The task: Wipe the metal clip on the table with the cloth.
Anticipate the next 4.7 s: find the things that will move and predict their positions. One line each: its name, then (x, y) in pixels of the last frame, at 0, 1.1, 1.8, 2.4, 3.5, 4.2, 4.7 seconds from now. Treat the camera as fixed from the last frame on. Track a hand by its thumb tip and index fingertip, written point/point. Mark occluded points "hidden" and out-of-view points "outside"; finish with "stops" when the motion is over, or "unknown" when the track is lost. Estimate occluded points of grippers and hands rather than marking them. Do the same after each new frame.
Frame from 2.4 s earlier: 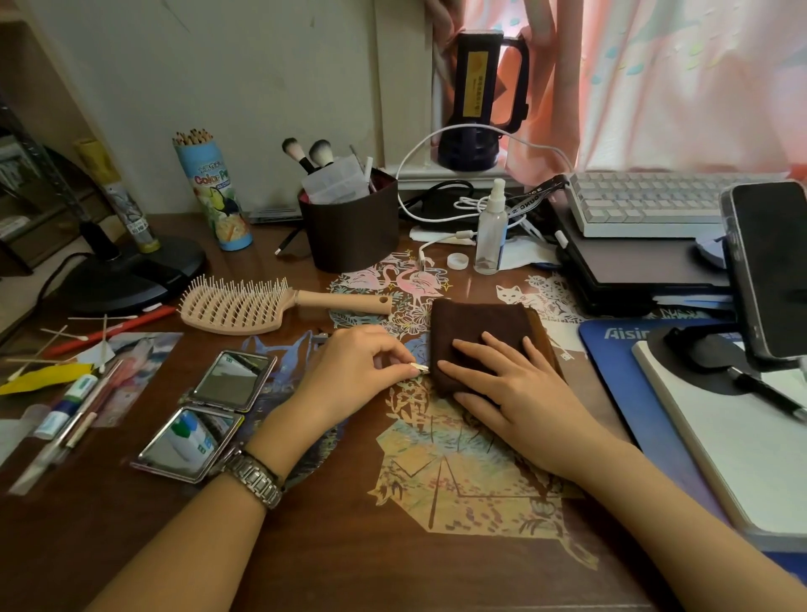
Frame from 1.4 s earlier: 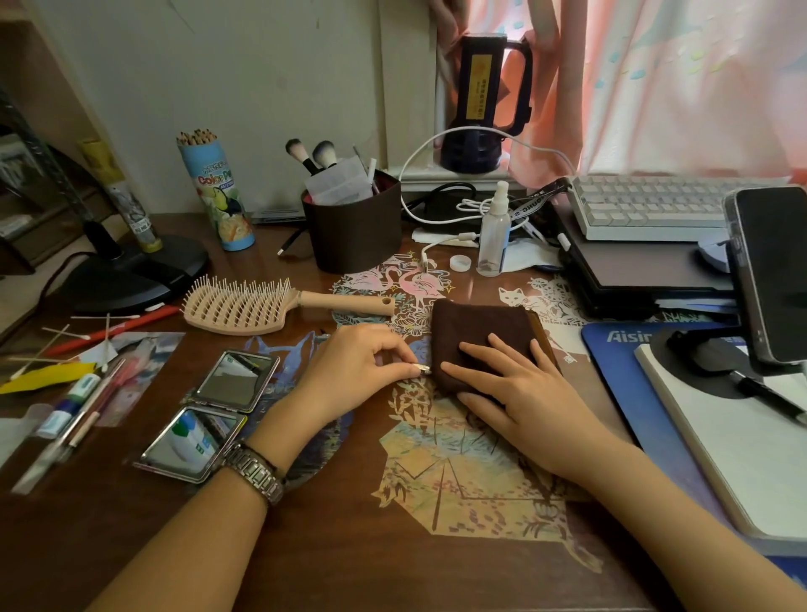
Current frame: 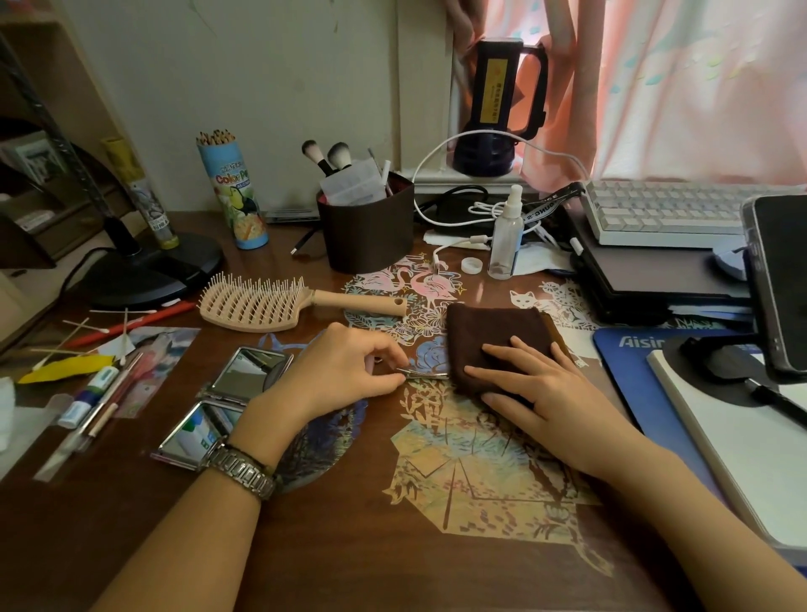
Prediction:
gold X-shaped hair clip: (422, 374) (419, 369) (417, 362) (432, 368) (438, 365) (441, 364) (425, 367)
left hand: (405, 377)/(410, 362) (397, 366)/(416, 361) (405, 364)/(413, 357) (420, 369)/(433, 350) (440, 364)/(436, 358) (447, 366)/(440, 357) (413, 364)/(407, 358)
right hand: (487, 395)/(460, 364) (487, 395)/(460, 364) (486, 393)/(460, 363) (488, 390)/(460, 358) (470, 394)/(449, 351) (471, 401)/(453, 350) (473, 401)/(454, 357)

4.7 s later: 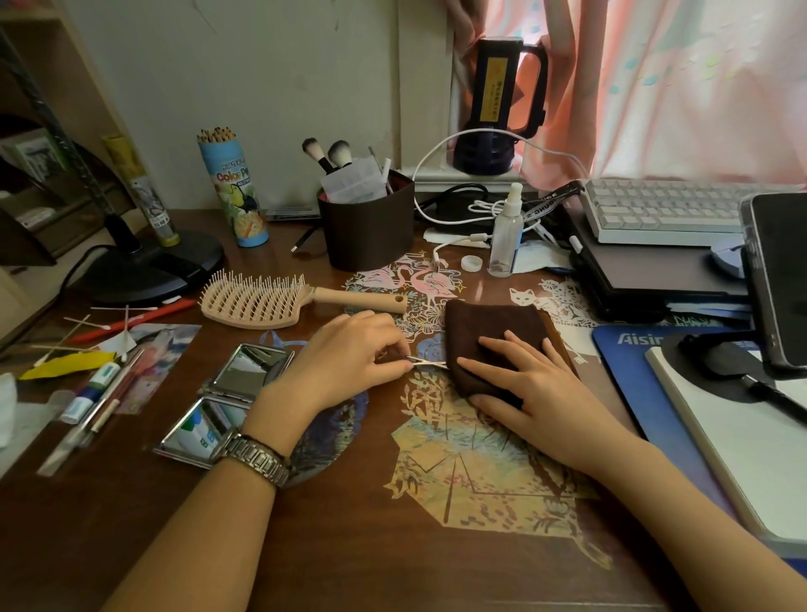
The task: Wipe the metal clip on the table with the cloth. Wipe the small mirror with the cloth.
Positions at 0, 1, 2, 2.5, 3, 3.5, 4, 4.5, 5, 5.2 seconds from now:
dark brown folded cloth: (503, 350) (504, 351) (511, 355) (511, 355) (511, 355) (508, 352) (513, 358) (512, 364) stops
folding compact mirror with pink cover: (227, 399) (227, 399) (190, 420) (174, 426) (204, 436) (307, 440) (420, 435) (445, 405) (433, 402) (427, 402)
gold X-shaped hair clip: (426, 363) (373, 345) (380, 345) stops
left hand: (414, 361)/(407, 355) (362, 347)/(358, 329) (249, 409)/(215, 353) (234, 441)/(198, 390) (259, 442)/(213, 398) (333, 458)/(298, 399) (402, 464)/(386, 392) (421, 437)/(417, 370) (408, 443)/(402, 369) (408, 440)/(397, 366)
right hand: (473, 397)/(455, 354) (473, 398)/(454, 353) (341, 390)/(351, 372) (320, 404)/(321, 388) (389, 403)/(395, 384) (457, 401)/(454, 371) (498, 390)/(489, 377) (501, 431)/(491, 406) (497, 441)/(471, 388) (497, 438)/(470, 390)

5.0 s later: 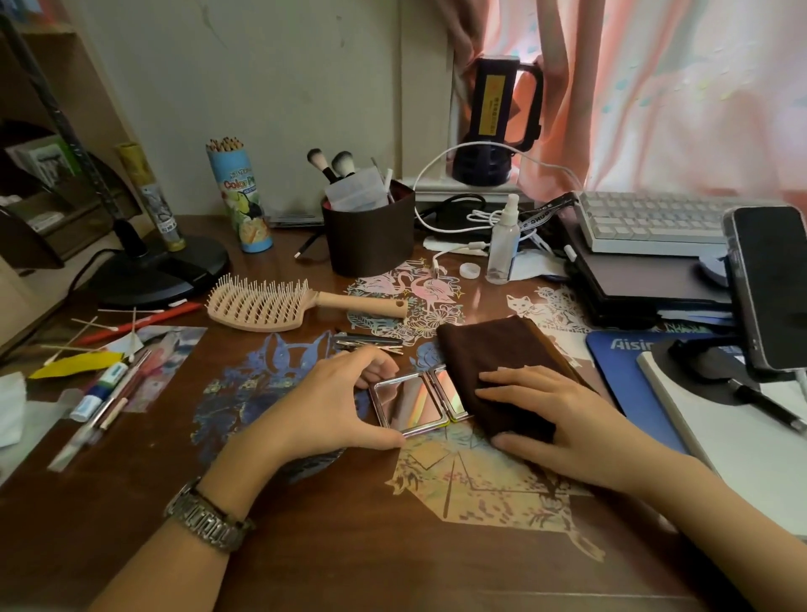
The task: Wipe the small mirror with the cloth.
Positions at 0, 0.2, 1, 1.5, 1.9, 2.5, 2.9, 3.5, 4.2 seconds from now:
dark brown folded cloth: (511, 368) (511, 371) (505, 359) (514, 376) (516, 378) (515, 383) (498, 370) (478, 372) (480, 379)
folding compact mirror with pink cover: (435, 397) (433, 397) (439, 401) (438, 401) (437, 402) (442, 402) (437, 403) (417, 406) (418, 408)
left hand: (409, 441)/(403, 370) (409, 439)/(399, 368) (439, 435)/(419, 370) (439, 436)/(423, 366) (427, 440)/(409, 373) (442, 433)/(423, 371) (442, 433)/(423, 371) (442, 431)/(422, 368) (427, 429)/(417, 366)
right hand: (494, 440)/(470, 389) (495, 436)/(469, 391) (484, 395)/(460, 366) (506, 428)/(474, 396) (507, 427)/(477, 394) (505, 438)/(474, 403) (467, 413)/(444, 376) (435, 412)/(417, 378) (446, 431)/(422, 393)

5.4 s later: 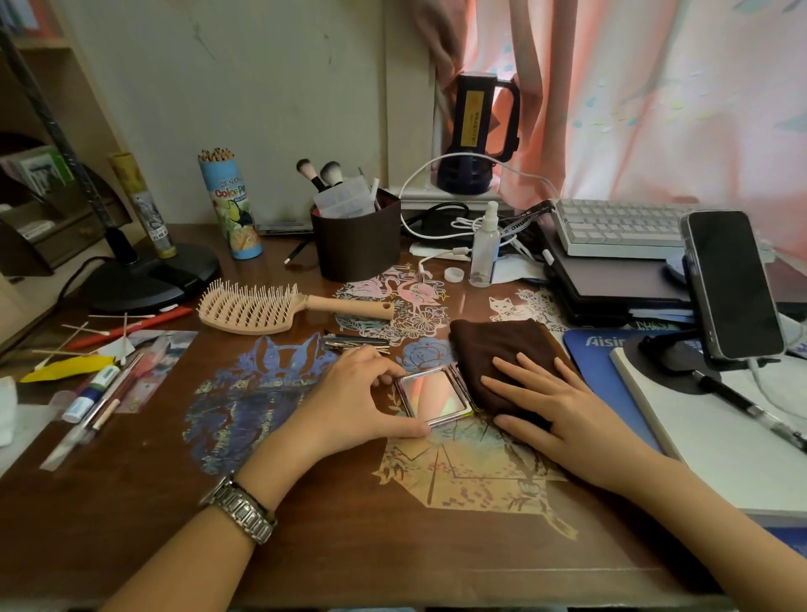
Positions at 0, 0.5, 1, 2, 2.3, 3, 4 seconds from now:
folding compact mirror with pink cover: (435, 395) (434, 395) (421, 397) (372, 400) (401, 396) stops
left hand: (431, 427)/(412, 369) (432, 423)/(410, 367) (390, 428)/(379, 373) (331, 416)/(337, 342) (405, 394)/(390, 308) (428, 428)/(422, 331) (375, 384)/(371, 328)
right hand: (503, 419)/(478, 378) (467, 378)/(458, 346) (474, 383)/(462, 345) (425, 427)/(415, 367) (428, 424)/(415, 361) (434, 428)/(421, 358) (439, 451)/(440, 417)

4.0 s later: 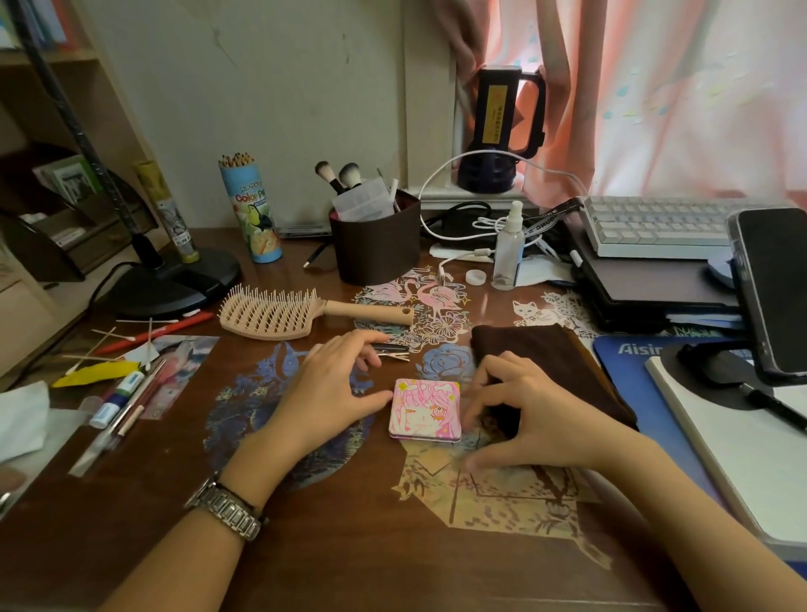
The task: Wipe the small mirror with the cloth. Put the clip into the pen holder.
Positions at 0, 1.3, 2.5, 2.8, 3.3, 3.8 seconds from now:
folding compact mirror with pink cover: (425, 409) (436, 286) (417, 285) stops
gold X-shaped hair clip: (392, 356) (392, 356) (392, 356) (392, 356) (392, 356) (363, 354)
left hand: (395, 393)/(390, 335) (377, 374)/(381, 364) (382, 368)/(382, 369) (380, 368)/(380, 369) (379, 373)/(372, 373) (342, 365)/(338, 367)
right hand: (461, 468)/(462, 431) (442, 313)/(446, 271) (420, 301)/(414, 272) (418, 301)/(413, 275) (372, 310)/(372, 303) (372, 359)/(370, 349)

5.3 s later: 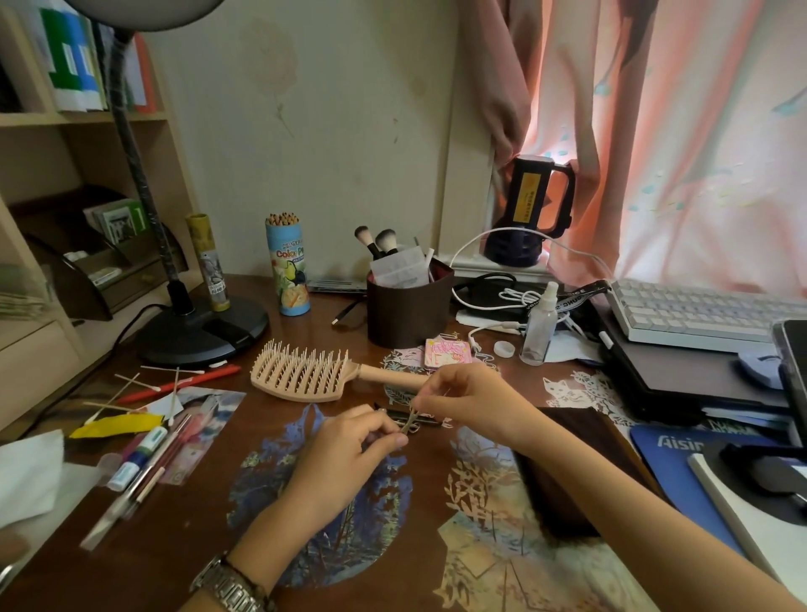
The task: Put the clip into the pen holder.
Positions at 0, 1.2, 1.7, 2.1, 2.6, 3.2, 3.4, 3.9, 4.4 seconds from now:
gold X-shaped hair clip: (411, 420) (429, 320) (418, 276) (409, 294) stops
left hand: (407, 434)/(401, 439) (390, 418)/(374, 415) (391, 416)/(372, 415) (391, 417)/(372, 416) (390, 420)/(370, 419) (385, 426)/(384, 417) (384, 426)/(386, 418) (377, 418)/(383, 416) (378, 415)/(379, 418)
right hand: (410, 401)/(416, 402) (437, 299)/(441, 303) (421, 257)/(426, 256) (409, 277)/(414, 276) (405, 283)/(409, 279) (431, 353)/(426, 338) (433, 410)/(428, 398) (411, 437)/(406, 423) (404, 435)/(401, 422)

